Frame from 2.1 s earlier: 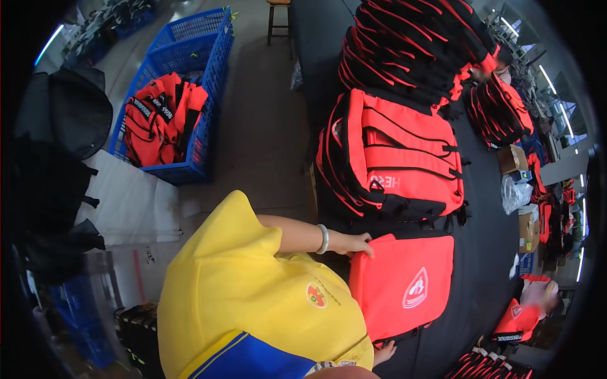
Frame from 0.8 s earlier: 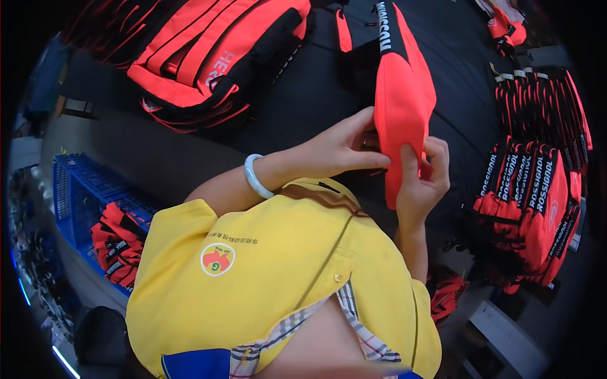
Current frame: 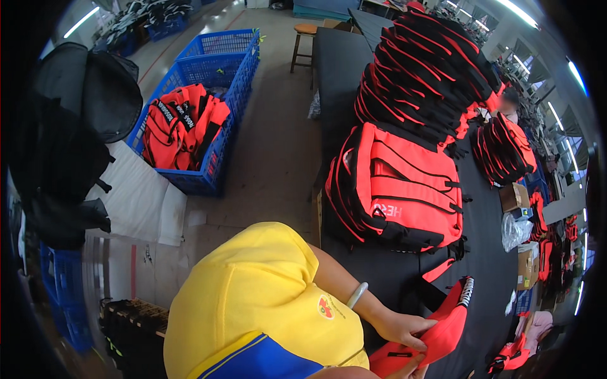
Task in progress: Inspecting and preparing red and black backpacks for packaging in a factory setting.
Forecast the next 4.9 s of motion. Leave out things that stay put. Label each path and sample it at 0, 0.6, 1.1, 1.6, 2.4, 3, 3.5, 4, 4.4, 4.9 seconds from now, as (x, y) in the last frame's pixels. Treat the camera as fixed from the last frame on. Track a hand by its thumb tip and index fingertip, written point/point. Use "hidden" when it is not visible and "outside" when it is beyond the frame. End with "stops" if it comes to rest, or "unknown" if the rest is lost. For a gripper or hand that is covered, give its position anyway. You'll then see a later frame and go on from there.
red and black Rossignol backpack: (438, 332) (440, 336) (434, 340) (435, 348) (415, 355) (403, 346) (385, 325) (387, 331) (375, 323) (371, 319)
left hand: (423, 352)/(439, 339) (410, 373)/(432, 350) (418, 354)/(436, 337) (428, 343)/(439, 339) outside/(377, 376) (357, 318)/(356, 321) (347, 284)/(331, 288) (392, 297)/(386, 310) (367, 254)/(368, 259) (357, 244)/(356, 251)
right hand: (416, 354)/(426, 349) (427, 365)/(425, 357) (427, 355)/(420, 348) (403, 362)/(419, 368) (434, 369)/(446, 366) outside (340, 335)/(349, 333) (334, 363)/(327, 351) (357, 378)/(360, 358) (347, 373)/(352, 359)

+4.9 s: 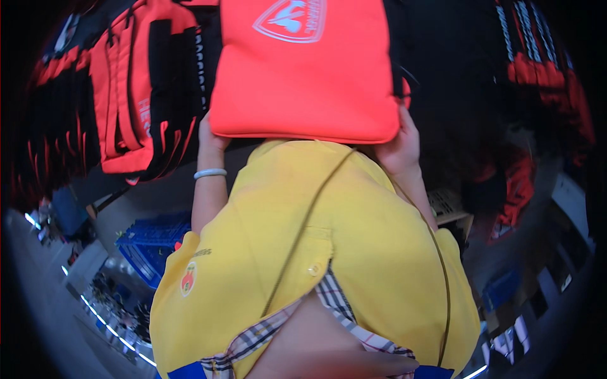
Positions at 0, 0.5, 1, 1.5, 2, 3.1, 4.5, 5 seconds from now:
red and black Rossignol backpack: (305, 62) (311, 57) (323, 62) (324, 62) (324, 62) outside (421, 59) (411, 36)
left hand: (211, 107)/(222, 99) (228, 97)/(247, 90) (238, 102)/(258, 97) (230, 108)/(250, 102) (233, 104)/(254, 102) outside (438, 162)/(400, 76) (394, 60)/(408, 47)
right hand: (400, 101)/(375, 89) (344, 71)/(341, 58) (273, 59)/(273, 55) (454, 135)/(449, 138) (428, 117)/(419, 119) (496, 34)/(501, 23) (448, 63)/(451, 46) (421, 13)/outside

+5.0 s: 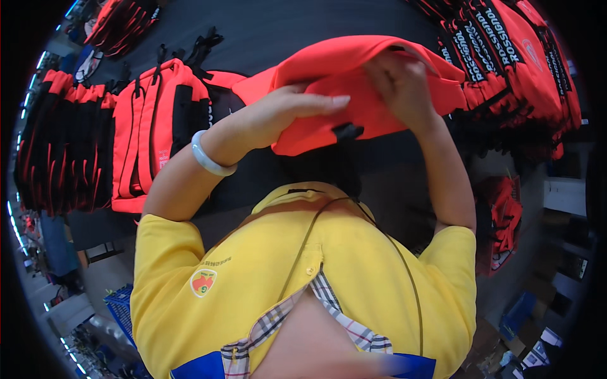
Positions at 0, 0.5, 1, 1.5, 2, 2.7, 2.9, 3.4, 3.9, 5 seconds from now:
red and black Rossignol backpack: (356, 90) (357, 65) (354, 70) (348, 83) (266, 94) (241, 71) (250, 59) (243, 62) (246, 83) (256, 135)
left hand: (341, 99)/(353, 96) (313, 52)/(333, 61) (317, 62)/(336, 71) (300, 89)/(315, 91) (152, 90)/(154, 83) (320, 125)/(318, 99) (319, 61)/(315, 63) (303, 64)/(293, 71) (300, 54)/(294, 77) (236, 209)/(246, 216)
right hand: (363, 75)/(363, 66) (332, 94)/(341, 70) (339, 98)/(350, 86) (373, 122)/(379, 110) (387, 128)/(384, 110) (326, 79)/(325, 62) (374, 72)/(389, 52) (343, 51)/(341, 52) (363, 63)/(356, 64) (342, 162)/(337, 155)

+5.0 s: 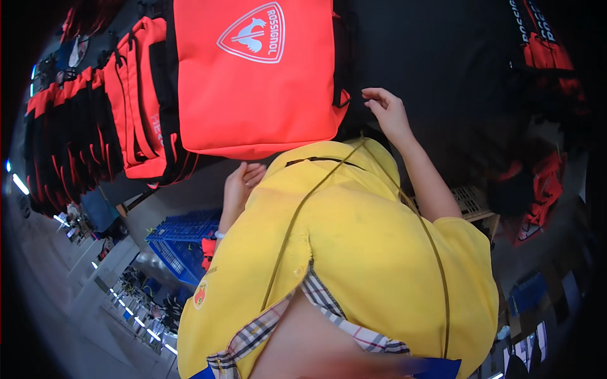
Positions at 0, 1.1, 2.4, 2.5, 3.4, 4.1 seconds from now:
red and black Rossignol backpack: (258, 71) (290, 73) (206, 70) (206, 70) (231, 87) (258, 78)
left hand: (242, 159)/(254, 165) (262, 97)/(248, 83) (96, 89)/(70, 83) (96, 85)/(75, 84) (184, 109)/(192, 91) (163, 97)/(167, 74)
right hand: (368, 100)/(363, 90) (370, 37)/(373, 30) (259, 176)/(219, 152) (260, 174)/(220, 151) (187, 87)/(177, 86) (307, 126)/(293, 108)

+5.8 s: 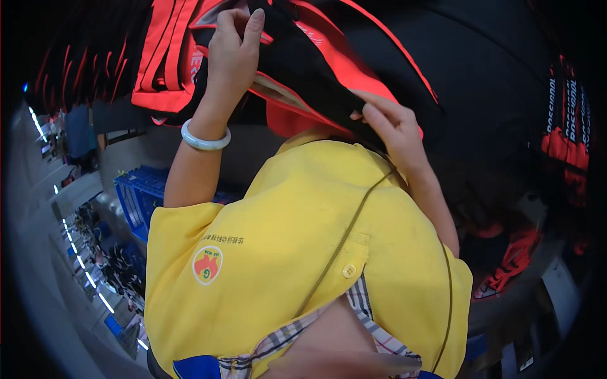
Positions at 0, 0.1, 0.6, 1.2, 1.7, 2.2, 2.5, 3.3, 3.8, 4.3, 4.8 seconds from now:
red and black Rossignol backpack: (318, 76) (311, 78) (323, 79) (333, 67) (339, 74) (314, 62) (307, 62) (305, 66) (343, 54) (410, 42) (458, 32)
left hand: (263, 17)/(247, 17) (268, 31)/(247, 37) (276, 60)/(280, 75) (244, 36)/(258, 35) (298, 86)/(310, 87) (301, 99)/(314, 92) (301, 100)/(314, 90) (308, 102)/(318, 98) (255, 69)/(239, 53) outside unknown
right hand: (365, 111)/(351, 96) (367, 127)/(359, 103) (394, 143)/(412, 105) (395, 141)/(420, 92) (434, 126)/(426, 109) (353, 69)/(334, 52) (349, 72)/(333, 49) (331, 69)/(321, 57) (496, 48)/(489, 45) unknown

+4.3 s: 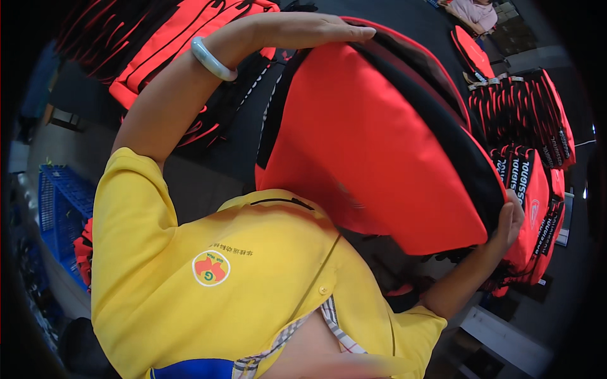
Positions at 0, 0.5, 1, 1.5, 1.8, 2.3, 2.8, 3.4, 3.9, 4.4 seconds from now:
red and black Rossignol backpack: (379, 142) (407, 140) (387, 129) (319, 126) (311, 130) (325, 149) (354, 168) (350, 165) (351, 165) (350, 161)
left hand: (361, 29)/(361, 41) (431, 46)/(429, 61) outside/(398, 19) (251, 101)/(258, 74) (243, 87)/(247, 58) (295, 66)/(294, 51) (322, 123)/(337, 109) (309, 117)/(322, 105) (307, 119)/(321, 109) (310, 119)/(326, 112)
right hand: (508, 199)/(496, 199) (516, 131)/(507, 144) (499, 88)/(482, 100) (345, 184)/(348, 170) (318, 200)/(314, 169) (319, 192)/(321, 179) (404, 120)/(407, 110) (315, 185)/(323, 173) (306, 196)/(312, 177) (301, 190)/(316, 173)

